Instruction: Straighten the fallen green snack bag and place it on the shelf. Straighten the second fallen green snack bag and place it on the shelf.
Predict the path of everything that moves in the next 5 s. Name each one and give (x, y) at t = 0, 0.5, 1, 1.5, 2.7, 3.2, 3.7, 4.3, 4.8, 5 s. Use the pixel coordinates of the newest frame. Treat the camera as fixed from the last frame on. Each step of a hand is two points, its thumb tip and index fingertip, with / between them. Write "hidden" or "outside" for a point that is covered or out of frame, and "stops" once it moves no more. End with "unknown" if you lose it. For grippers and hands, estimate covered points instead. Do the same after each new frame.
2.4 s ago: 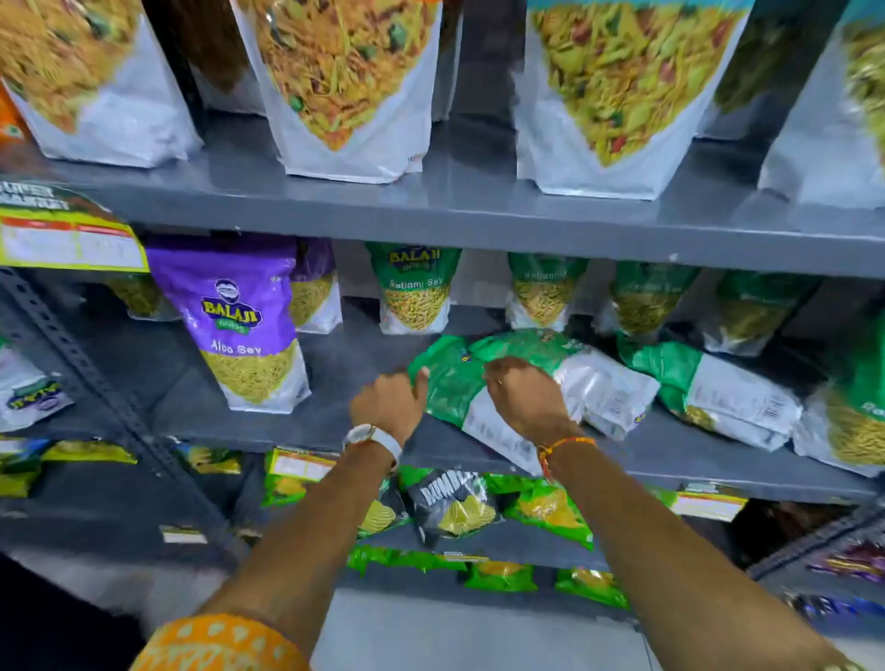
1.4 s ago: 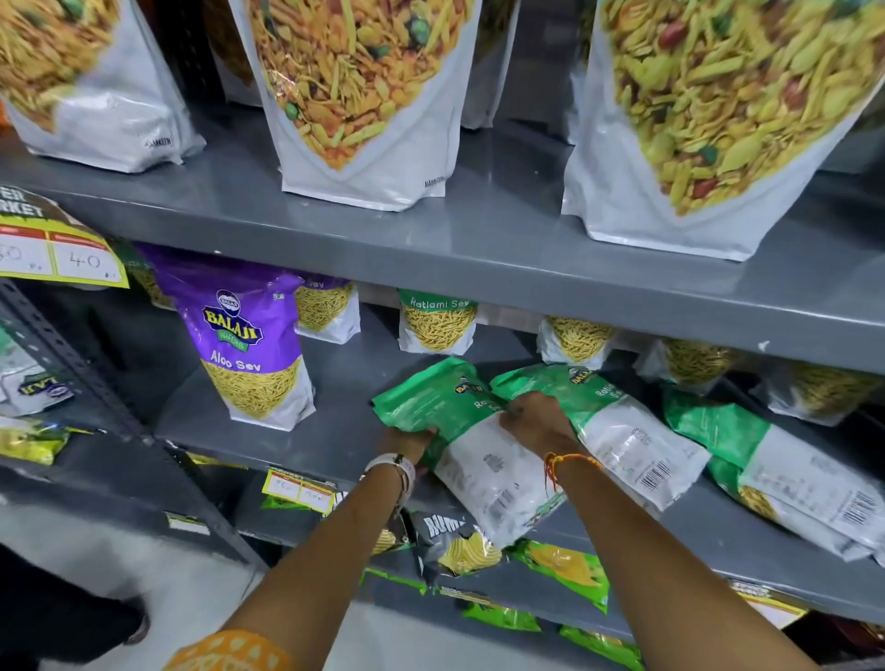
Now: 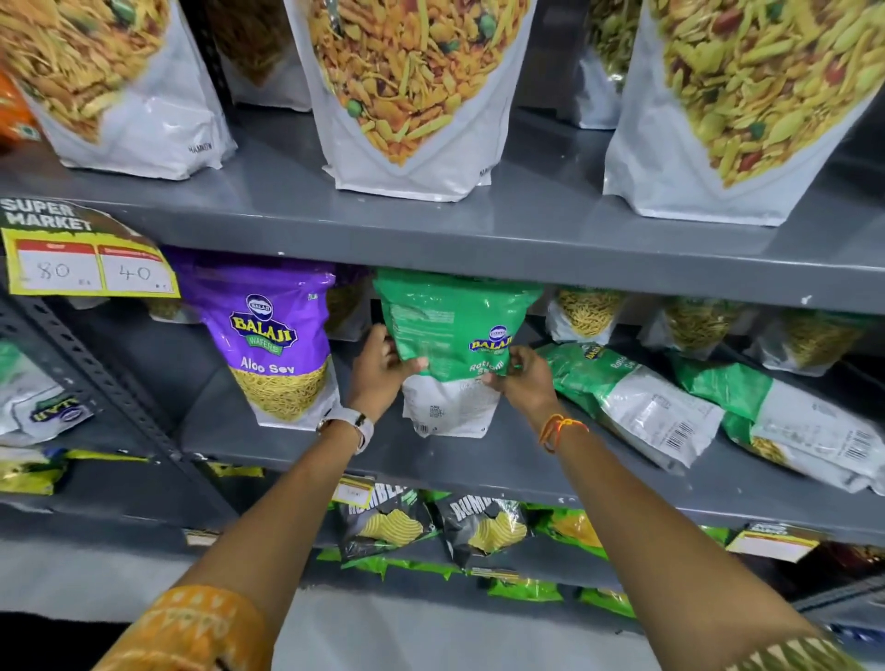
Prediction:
green Balaji Ratlami Sev bag: (633, 403) (633, 403) (633, 403) (633, 403) (633, 403) (633, 403) (610, 398) (606, 406) (606, 396) (609, 379)
left hand: (424, 361)/(404, 335) (421, 382)/(416, 354) (419, 383)/(419, 387) (388, 371)/(408, 377) (431, 381)/(393, 360) (434, 383)/(403, 374) (525, 409)/(506, 426) (643, 409)/(625, 421) (610, 419)/(600, 408) (599, 400)/(586, 374)
right hand: (481, 380)/(496, 363) (461, 410)/(497, 391) (415, 403)/(480, 370) (427, 403)/(477, 379) (443, 407)/(471, 376) (456, 400)/(484, 375) (614, 367)/(620, 361) (661, 394)/(665, 398) (647, 390)/(664, 386) (651, 395)/(667, 354)

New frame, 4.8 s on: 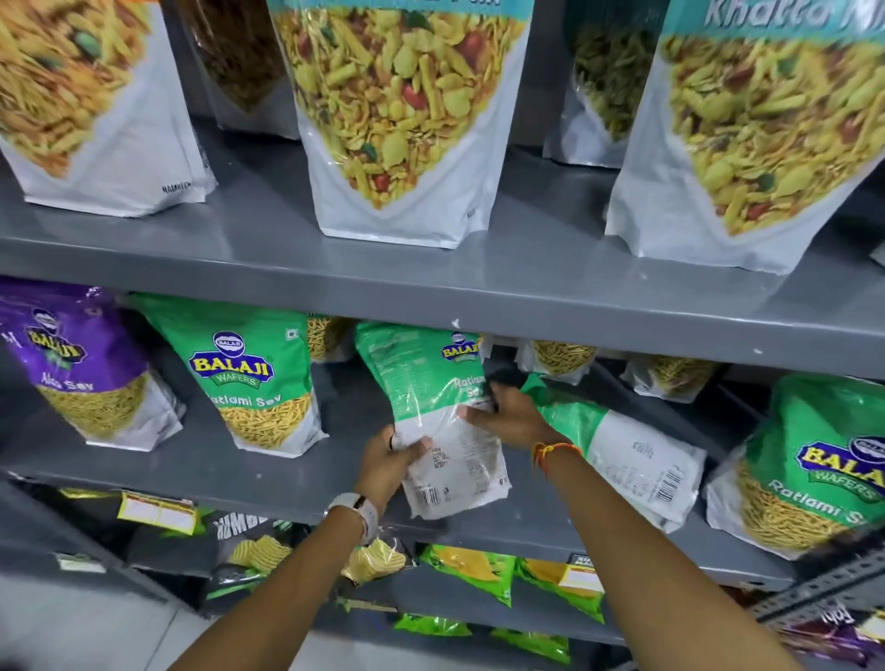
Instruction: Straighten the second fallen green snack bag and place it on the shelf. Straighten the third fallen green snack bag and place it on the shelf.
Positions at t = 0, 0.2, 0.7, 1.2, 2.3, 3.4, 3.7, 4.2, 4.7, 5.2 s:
green Balaji Ratlami Sev bag: (436, 419) (442, 401) (444, 394) (434, 390) (438, 393) (431, 393) stops
green Balaji Ratlami Sev bag: (622, 452) (622, 452) (622, 452) (622, 452) (622, 452) (622, 452) (622, 452) (593, 448) (600, 457) (607, 425)
left hand: (430, 444)/(422, 432) (424, 423)/(418, 396) (424, 392)/(422, 379) (407, 388)/(414, 402) (402, 413)/(405, 419) (421, 427)/(394, 397) (443, 466)/(424, 467) (612, 439)/(616, 477) (614, 453)/(587, 465) (599, 436)/(580, 397)
right hand: (460, 413)/(476, 410) (465, 419)/(493, 377) (450, 420)/(481, 388) (456, 417)/(492, 405) (468, 433)/(472, 407) (459, 438)/(477, 426) (545, 417)/(539, 415) (643, 422)/(640, 435) (636, 455)/(652, 459) (630, 462)/(639, 446)

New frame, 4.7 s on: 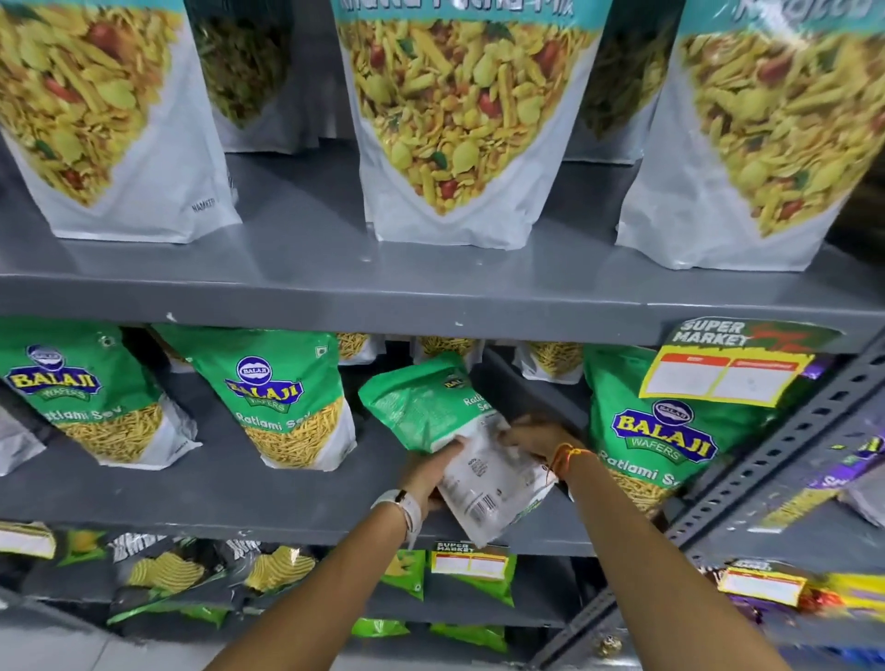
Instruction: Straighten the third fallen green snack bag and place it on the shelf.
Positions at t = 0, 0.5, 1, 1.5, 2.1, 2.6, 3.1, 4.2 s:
green Balaji Ratlami Sev bag: (459, 443) (460, 410) (457, 412) (449, 415) (451, 406) (459, 403) (458, 404) (478, 411)
left hand: (469, 437)/(455, 452) (450, 422)/(438, 385) (444, 415)/(437, 390) (394, 405)/(411, 411) (421, 395)/(435, 395) (450, 420)/(436, 395) (441, 441)/(421, 424) (407, 472)/(386, 439)
right hand: (498, 438)/(507, 440) (490, 446)/(494, 429) (470, 447)/(487, 439) (432, 457)/(473, 396) (449, 446)/(478, 404) (461, 440)/(484, 408) (472, 450)/(484, 422) (406, 501)/(413, 495)

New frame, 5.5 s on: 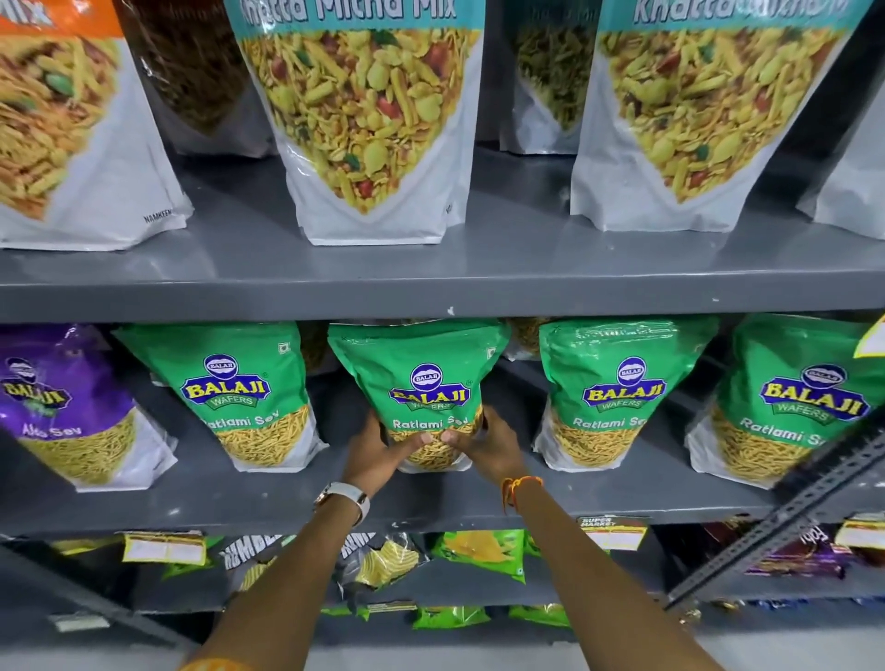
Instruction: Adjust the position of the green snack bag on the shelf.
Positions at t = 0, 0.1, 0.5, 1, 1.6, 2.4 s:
green Balaji Ratlami Sev bag: (235, 396) (235, 396) (235, 396) (235, 396) (254, 391) (264, 396)
left hand: (432, 434)/(398, 405) (433, 434)/(399, 407) (432, 428)/(402, 398) (256, 469)/(216, 473) (243, 439)/(226, 409) (244, 444)/(236, 425)
right hand: (442, 434)/(464, 411) (441, 435)/(463, 412) (444, 427)/(465, 403) (318, 494)/(338, 466) (271, 442)/(305, 408) (279, 450)/(313, 421)

